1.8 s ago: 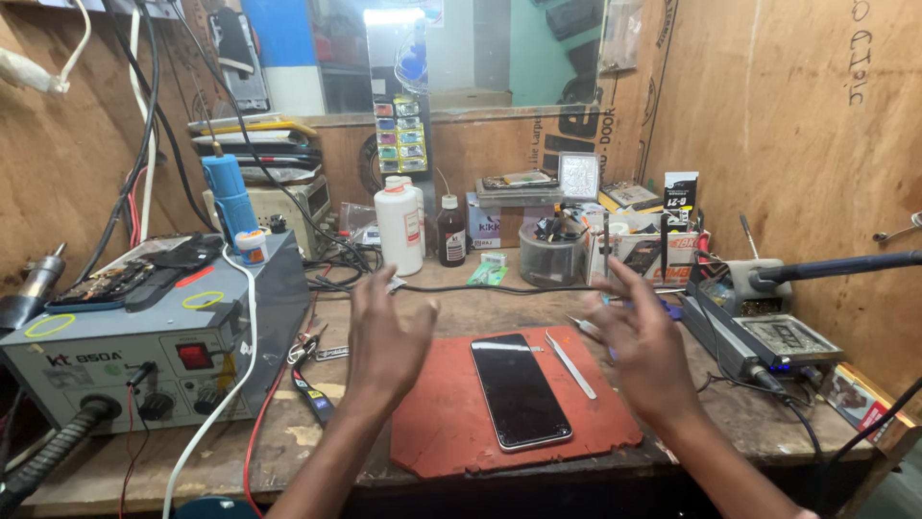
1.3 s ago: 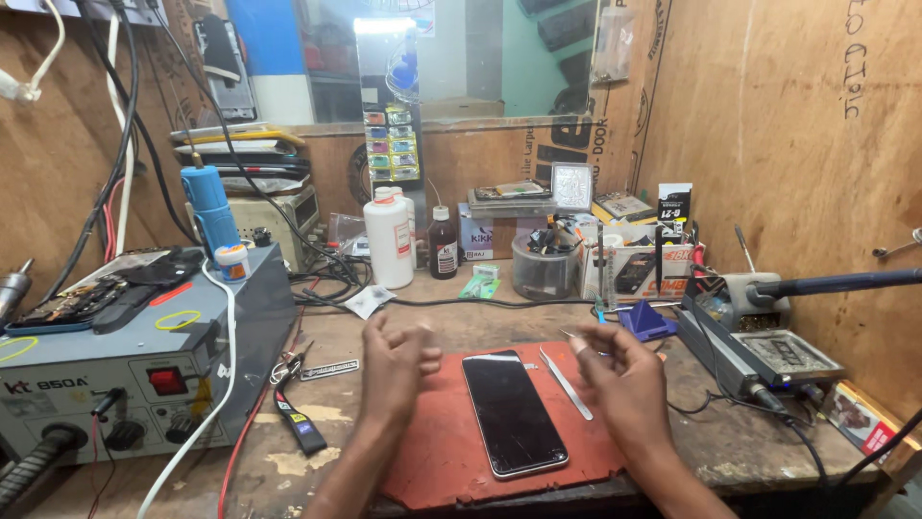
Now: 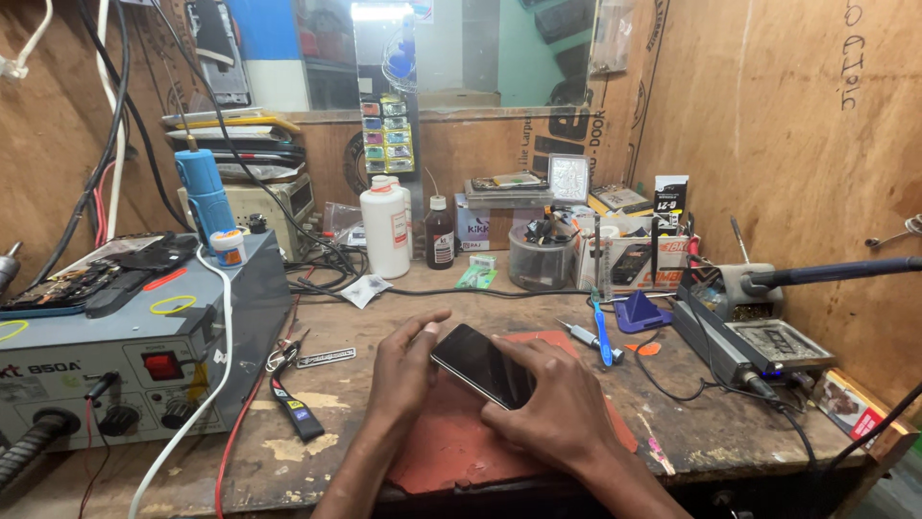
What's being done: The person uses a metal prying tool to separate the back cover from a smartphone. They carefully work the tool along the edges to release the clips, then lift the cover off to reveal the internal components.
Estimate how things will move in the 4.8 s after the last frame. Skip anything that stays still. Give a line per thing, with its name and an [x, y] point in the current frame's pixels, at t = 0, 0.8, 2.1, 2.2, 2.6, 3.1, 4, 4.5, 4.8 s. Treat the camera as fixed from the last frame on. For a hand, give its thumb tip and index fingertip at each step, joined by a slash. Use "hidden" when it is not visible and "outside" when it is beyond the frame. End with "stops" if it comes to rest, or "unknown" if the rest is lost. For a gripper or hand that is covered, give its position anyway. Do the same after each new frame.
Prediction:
smartphone with white back: [491, 371] [497, 385] [506, 395] [505, 393] [500, 388] [502, 375] [508, 356] stops
small metal SIM ejector pin: hidden hidden hidden [522, 316] [540, 312] [544, 311] hidden hidden hidden
left hand: [432, 326]/[449, 317] [424, 344]/[447, 342] [457, 351]/[440, 328] [457, 344]/[459, 321] [429, 337]/[453, 345] [447, 365]/[451, 333] [470, 370]/[468, 355] stops
right hand: [496, 413]/[499, 337] [487, 387]/[502, 361] [526, 332]/[534, 328] [533, 318]/[543, 322] [546, 322]/[550, 317] [549, 325]/[548, 313] [534, 331]/[534, 322] [482, 360]/[477, 348] [483, 359]/[478, 347]

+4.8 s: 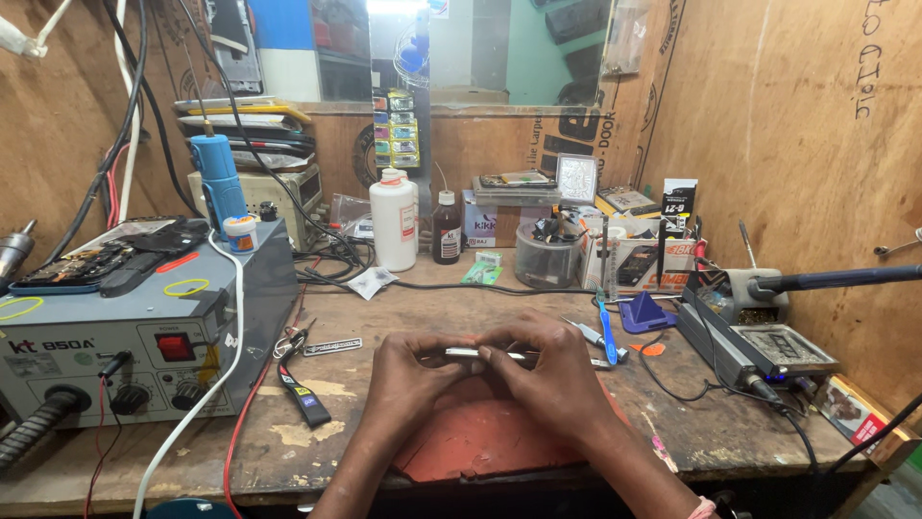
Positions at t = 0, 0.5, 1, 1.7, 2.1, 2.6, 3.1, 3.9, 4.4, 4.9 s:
smartphone with white back: [511, 353] [511, 354] [507, 353] [502, 360] [499, 361] [496, 363] [503, 365] [515, 370] [507, 367] [479, 362]
small metal SIM ejector pin: hidden hidden hidden [473, 349] [466, 352] [465, 353] [464, 353] [525, 360] [560, 364] [560, 364]
left hand: [476, 365]/[473, 344] [478, 365]/[477, 340] [476, 366]/[475, 346] [477, 371]/[474, 350] [477, 371]/[474, 349] [476, 371]/[472, 350] [474, 372]/[473, 351] [455, 371]/[466, 351] [455, 364]/[458, 349] [421, 357]/[429, 338]
right hand: [488, 353]/[484, 341] [490, 357]/[481, 344] [489, 361]/[482, 346] [494, 343]/[486, 349] [487, 350]/[486, 350] [480, 347]/[481, 348] [483, 346]/[478, 355] [571, 330]/[572, 320] [569, 345]/[566, 339] [579, 351]/[575, 340]

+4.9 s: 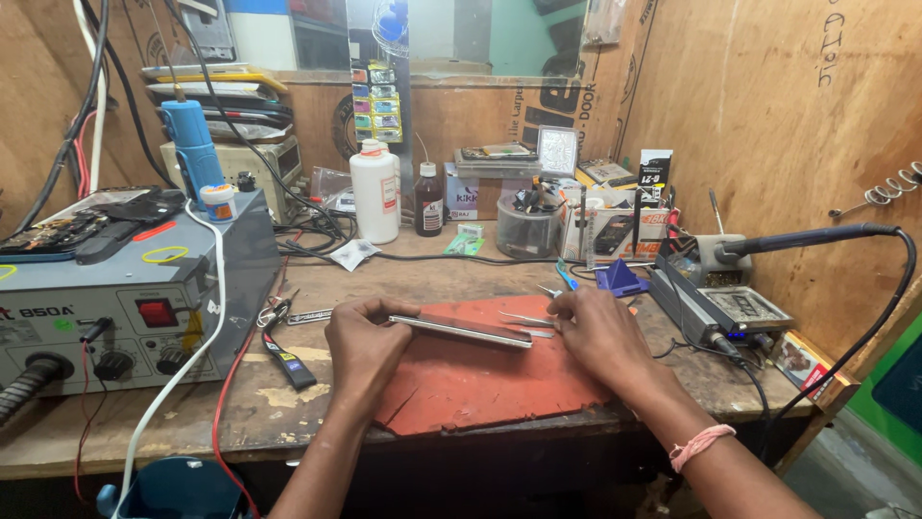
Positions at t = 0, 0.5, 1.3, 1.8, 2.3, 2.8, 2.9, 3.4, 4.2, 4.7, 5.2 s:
smartphone with white back: [461, 330] [460, 329] [485, 321] [499, 311] [498, 308] [492, 315] [492, 316] [492, 313] [494, 313] [505, 307] [504, 306]
metal tweezers: [534, 320] [550, 304] [595, 329] stops
white SIM card tray: hidden hidden hidden hidden hidden hidden hidden [447, 315] [450, 319] [439, 314] [407, 293]
left hand: [404, 326]/[412, 308] [409, 325]/[413, 309] [431, 321]/[442, 292] [442, 318]/[444, 322] [448, 301]/[448, 313] [440, 293]/[440, 319] [439, 294]/[439, 314] [440, 302]/[446, 314] [440, 302]/[437, 316] [428, 295]/[428, 314] [391, 288]/[401, 303]
right hand: [558, 318]/[554, 308] [571, 316]/[590, 307] [479, 363]/[499, 302] [489, 354]/[526, 291] [487, 347]/[530, 294] [478, 354]/[519, 301] [479, 352]/[516, 300] [482, 351]/[523, 300] [483, 352]/[522, 300] [489, 342]/[535, 302] [489, 342]/[534, 304]

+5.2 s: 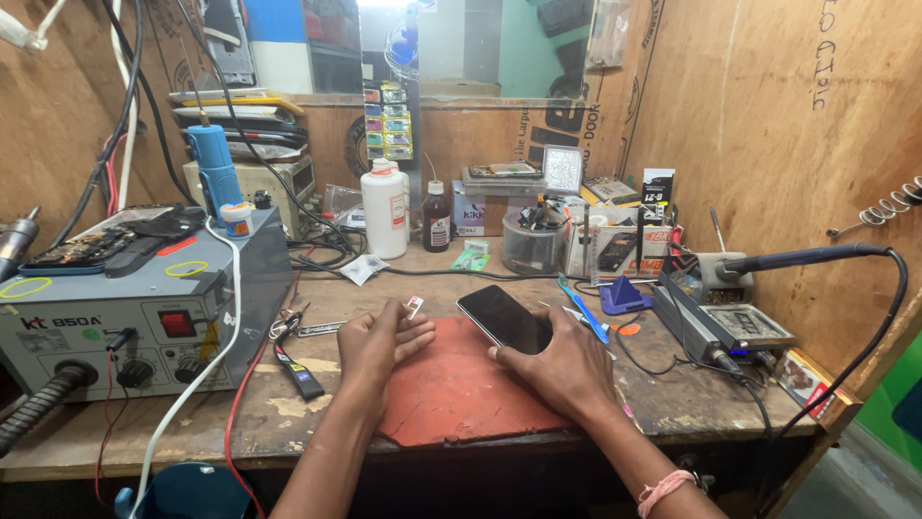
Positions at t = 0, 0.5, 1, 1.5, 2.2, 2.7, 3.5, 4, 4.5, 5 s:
white SIM card tray: [413, 307] [376, 310] [366, 328] stops
left hand: [399, 302]/[408, 317] [369, 312]/[361, 324] [351, 326]/[349, 337] [439, 296]/[465, 287] [458, 299]/[468, 316] [468, 325]/[482, 305] [481, 324]/[481, 299] [479, 313]/[510, 320] stops
right hand: [494, 356]/[539, 319] [495, 351]/[541, 322] [488, 360]/[518, 316] [500, 356]/[514, 319] [545, 313]/[535, 313] [568, 300]/[545, 303] [532, 353]/[519, 293] stops

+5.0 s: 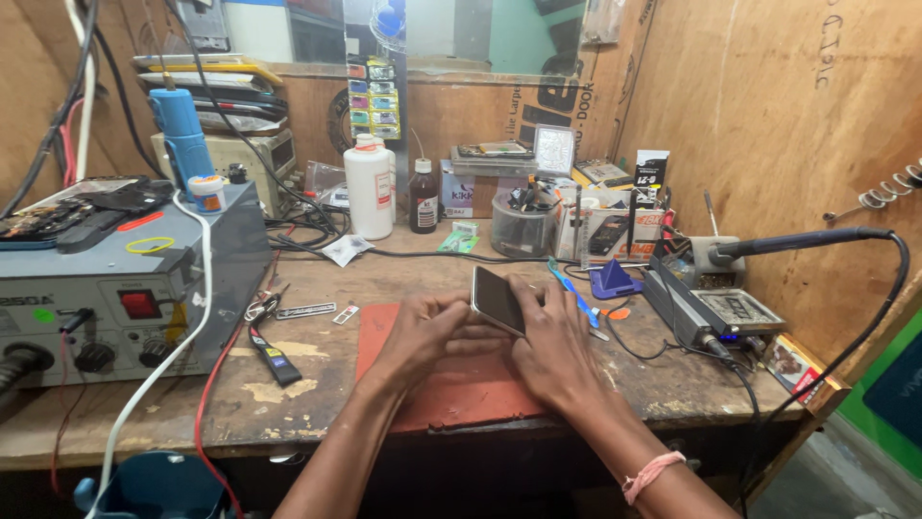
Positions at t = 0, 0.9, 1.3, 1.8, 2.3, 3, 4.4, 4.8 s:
left hand: [470, 302]/[496, 304] [468, 297]/[492, 309] [468, 297]/[491, 311] [461, 293]/[486, 305] [455, 296]/[473, 340] [467, 299]/[472, 335] [462, 303]/[451, 337] [457, 296]/[457, 335]

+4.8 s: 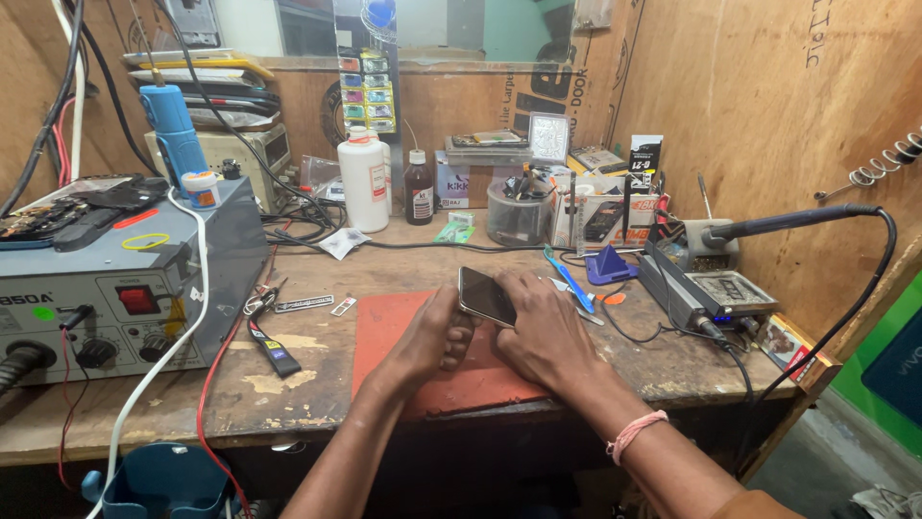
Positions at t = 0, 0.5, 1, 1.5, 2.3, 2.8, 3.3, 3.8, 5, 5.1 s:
left hand: [454, 286]/[455, 324] [462, 294]/[465, 326] [463, 291]/[471, 324] [462, 291]/[472, 325] [459, 286]/[467, 323] [463, 283]/[482, 296] [463, 297]/[487, 278] [465, 303]/[486, 283] [449, 289]/[464, 295] [447, 288]/[461, 298]
right hand: [508, 325]/[502, 277] [510, 326]/[504, 278] [511, 326]/[506, 277] [510, 326]/[506, 273] [513, 326]/[505, 276] [491, 318]/[502, 268] [502, 329]/[495, 275] [500, 331]/[492, 275] [511, 342]/[489, 277] [514, 341]/[487, 277]

